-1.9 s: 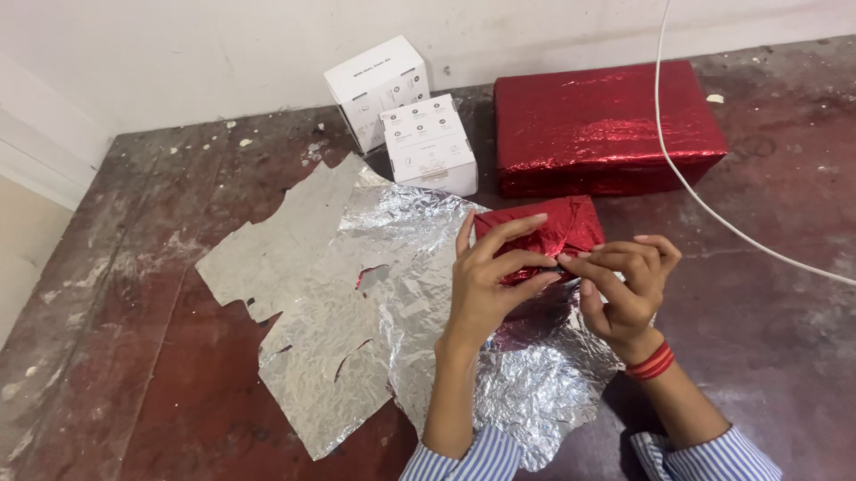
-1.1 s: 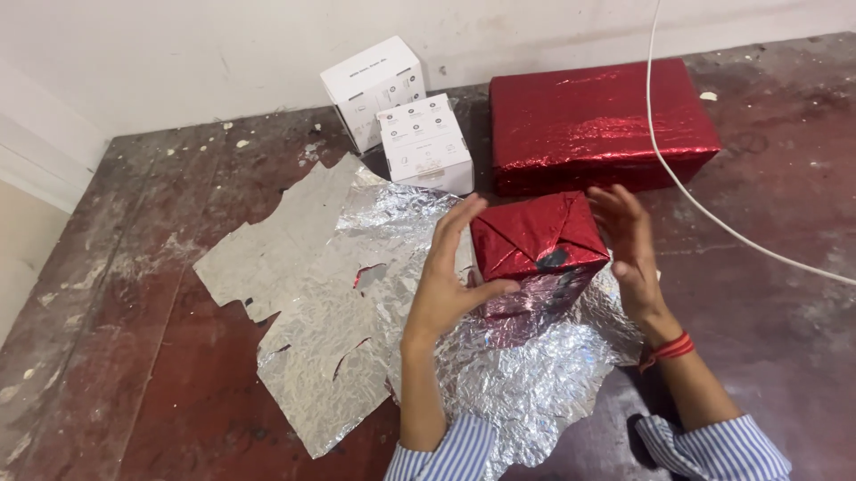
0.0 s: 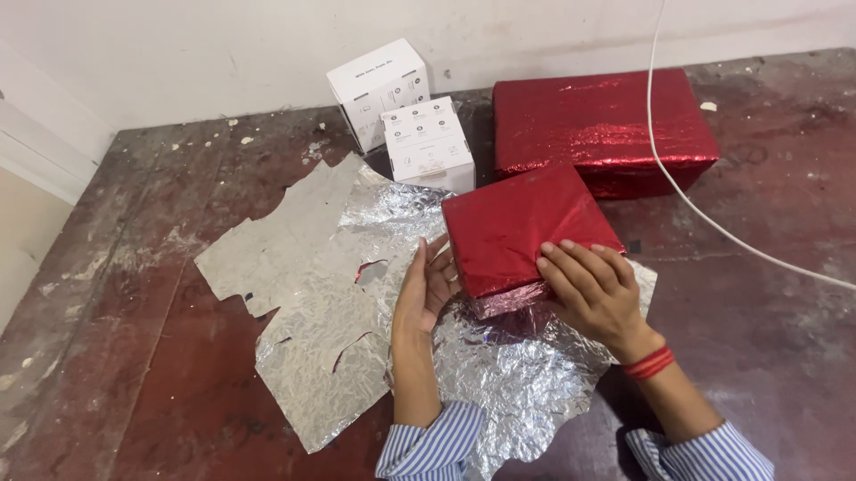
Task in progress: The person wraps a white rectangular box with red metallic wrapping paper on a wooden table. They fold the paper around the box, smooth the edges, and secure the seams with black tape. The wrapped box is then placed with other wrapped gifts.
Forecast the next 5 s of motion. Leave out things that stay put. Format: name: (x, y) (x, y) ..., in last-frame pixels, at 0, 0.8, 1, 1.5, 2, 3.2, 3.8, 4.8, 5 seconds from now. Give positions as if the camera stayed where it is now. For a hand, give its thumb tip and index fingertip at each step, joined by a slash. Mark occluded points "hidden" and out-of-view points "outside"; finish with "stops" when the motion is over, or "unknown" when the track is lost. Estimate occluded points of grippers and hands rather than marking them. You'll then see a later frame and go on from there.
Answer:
small red wrapped gift box: (528, 238) (501, 246) (509, 246) (555, 210) (642, 120) (640, 92) stops
red and silver wrapping sheet: (481, 325) (481, 325) (481, 325) (481, 325) (481, 325) (481, 325) (476, 324) (502, 330) (502, 330)
left hand: (421, 238)/(454, 233) (438, 255)/(450, 252) (446, 254)/(455, 259) (448, 244)/(461, 235) (458, 242)/(469, 234) (477, 247)/(476, 238) (418, 286)/(390, 250) (483, 188)/(387, 193) (485, 173)/(385, 176)
right hand: (536, 294)/(539, 258) (552, 303)/(577, 229) (583, 242)/(573, 214) (623, 223)/(591, 218) (691, 131)/(671, 130) (544, 260)/(565, 227) (522, 359)/(505, 292) (513, 318)/(520, 299) (512, 315)/(520, 300)

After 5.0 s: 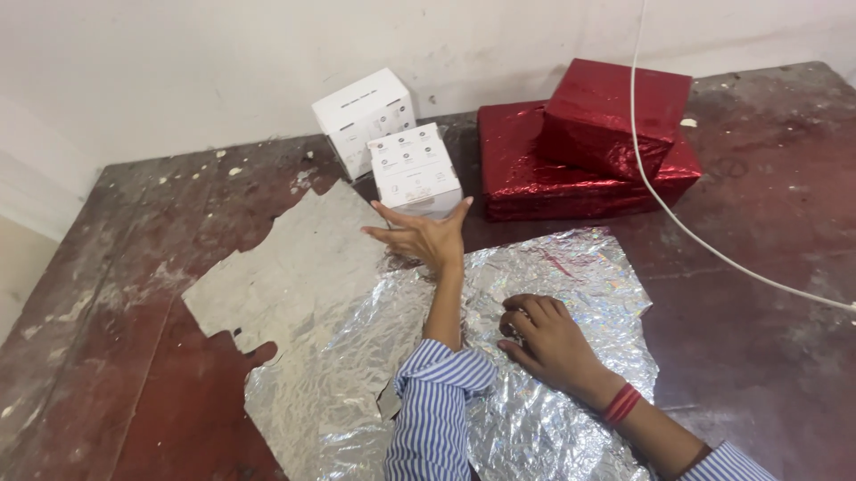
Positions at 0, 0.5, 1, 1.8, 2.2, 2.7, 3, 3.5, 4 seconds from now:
white printed cardboard box: (416, 172) (418, 172) (425, 200) (561, 251) (533, 303) (533, 303) (537, 313) (545, 319) (547, 320)
left hand: (471, 201)/(372, 207) (467, 199)/(392, 195) (473, 244)/(402, 238) (470, 304)/(470, 290) (460, 313)/(462, 286) (473, 321)/(463, 290) (479, 330)/(461, 282) (484, 335)/(473, 287) (485, 335)/(475, 288)
right hand: (501, 343)/(509, 327) (503, 341)/(508, 323) (518, 316)/(525, 288) (619, 277)/(583, 260) (583, 299)/(569, 269) (579, 296)/(567, 284) (579, 306)/(574, 296) (585, 318)/(586, 289) (587, 315)/(592, 260)

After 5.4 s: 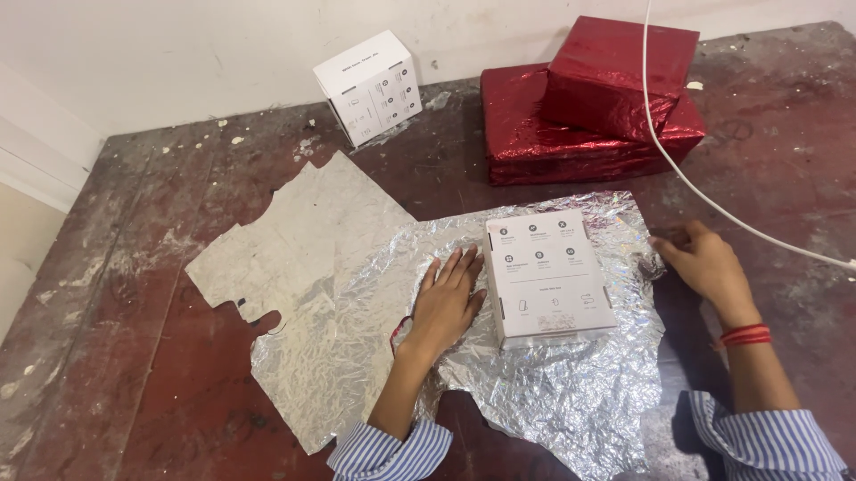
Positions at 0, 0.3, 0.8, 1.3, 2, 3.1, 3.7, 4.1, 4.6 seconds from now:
red and silver wrapping sheet: (499, 325) (499, 322) (497, 322) (498, 321) (498, 321) (561, 302) (566, 311) stops
left hand: (483, 291)/(479, 257) (485, 293)/(479, 255) (463, 296)/(452, 253) (350, 302)/(317, 285) (347, 276)/(347, 277) (622, 278)/(636, 250) (634, 413)/(621, 369) (515, 383)/(501, 358) (481, 338)/(478, 332)
right hand: (653, 246)/(672, 233) (641, 279)/(651, 259) (642, 272)/(650, 263) (649, 271)/(668, 244) (641, 249)/(664, 233) (663, 209)/(647, 204) (607, 260)/(609, 222) (605, 256)/(602, 225) (603, 259)/(596, 222)

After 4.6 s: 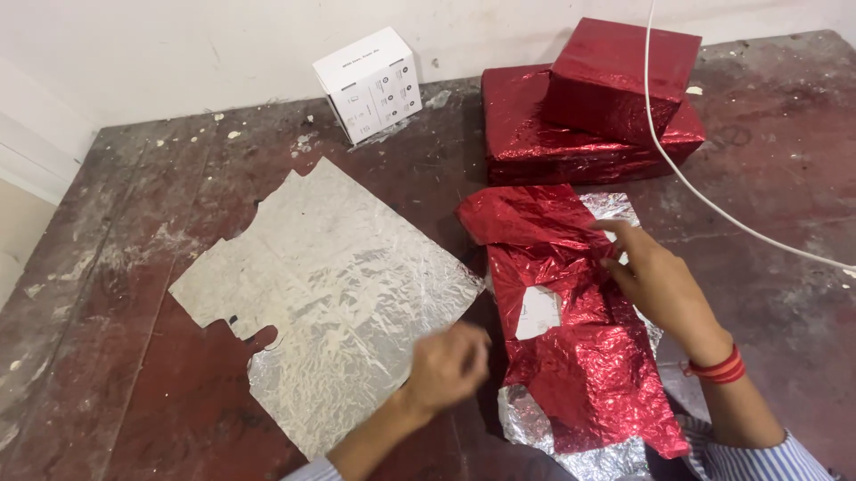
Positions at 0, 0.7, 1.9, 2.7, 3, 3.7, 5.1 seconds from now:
white printed cardboard box: (560, 290) (560, 290) (560, 292) (565, 286) (570, 290) (578, 298) (576, 300)
left hand: (480, 340)/(477, 334) (471, 204)/(475, 189) (491, 296)/(479, 258) (493, 299)/(477, 258) (500, 303)/(473, 256) (564, 310)/(548, 271) (621, 328)/(584, 259)
right hand: (604, 263)/(598, 226) (601, 264)/(589, 235) (627, 281)/(597, 285) (604, 317)/(595, 293) (605, 318)/(593, 278) (624, 294)/(632, 267) (626, 295)/(653, 265)

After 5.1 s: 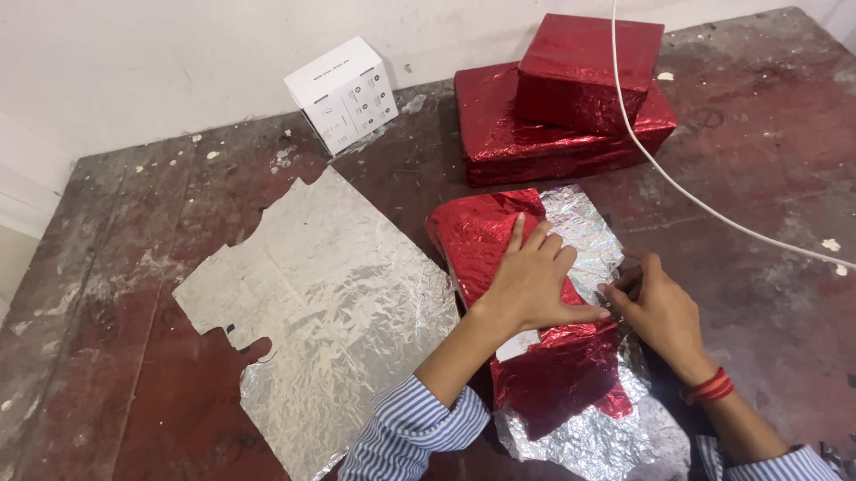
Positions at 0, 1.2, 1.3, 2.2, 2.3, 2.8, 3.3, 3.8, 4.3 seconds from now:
white printed cardboard box: (542, 305) (534, 306) (534, 307) (530, 301) (531, 301) (527, 303) (521, 309) (503, 298) (492, 312)
red and silver wrapping sheet: (546, 319) (540, 320) (539, 321) (538, 317) (539, 317) (533, 316) (525, 318) (521, 308) (507, 333)
left hand: (603, 322)/(562, 255) (570, 274)/(564, 251) (571, 273)/(564, 247) (570, 268)/(564, 241) (568, 269)/(559, 245) (542, 248)/(538, 223) (489, 287)/(438, 250) (510, 264)/(521, 220) (466, 326)/(472, 290)
right hand: (606, 288)/(631, 255) (589, 299)/(582, 284) (589, 300)/(581, 282) (592, 301)/(578, 279) (590, 302)/(576, 278) (560, 326)/(573, 277) (563, 348)/(570, 293) outside/(483, 415) (558, 362)/(545, 330)

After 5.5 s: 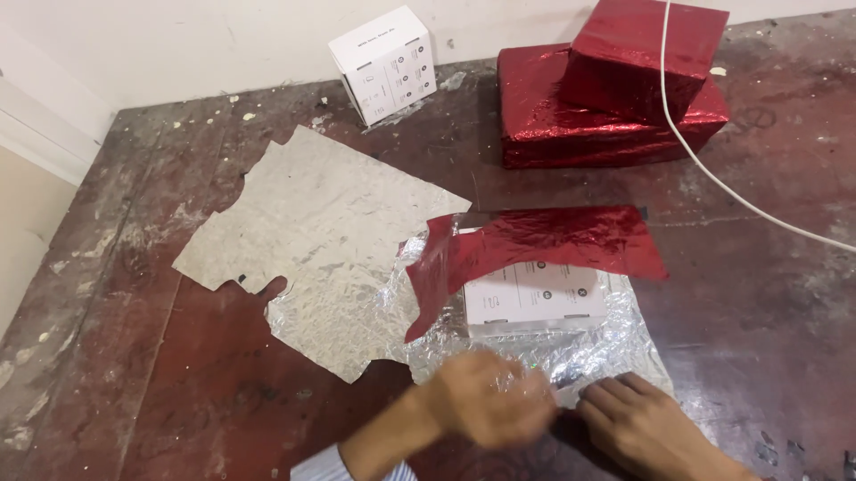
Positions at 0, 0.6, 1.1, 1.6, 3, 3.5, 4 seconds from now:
red and silver wrapping sheet: (532, 287) (526, 264) (525, 266) (524, 264) (538, 278) (536, 282) (521, 283)
left hand: (539, 387)/(542, 378) (481, 339)/(478, 331) (525, 373)/(543, 338) (549, 360)/(546, 308) (539, 345)/(544, 316) (504, 345)/(517, 324) (417, 339)/(397, 330)
right hand: (590, 429)/(590, 410) (597, 307)/(586, 295) (591, 310)/(571, 287) (640, 315)/(641, 275) (590, 322)/(572, 297) (584, 336)/(568, 312) (579, 336)/(567, 312)

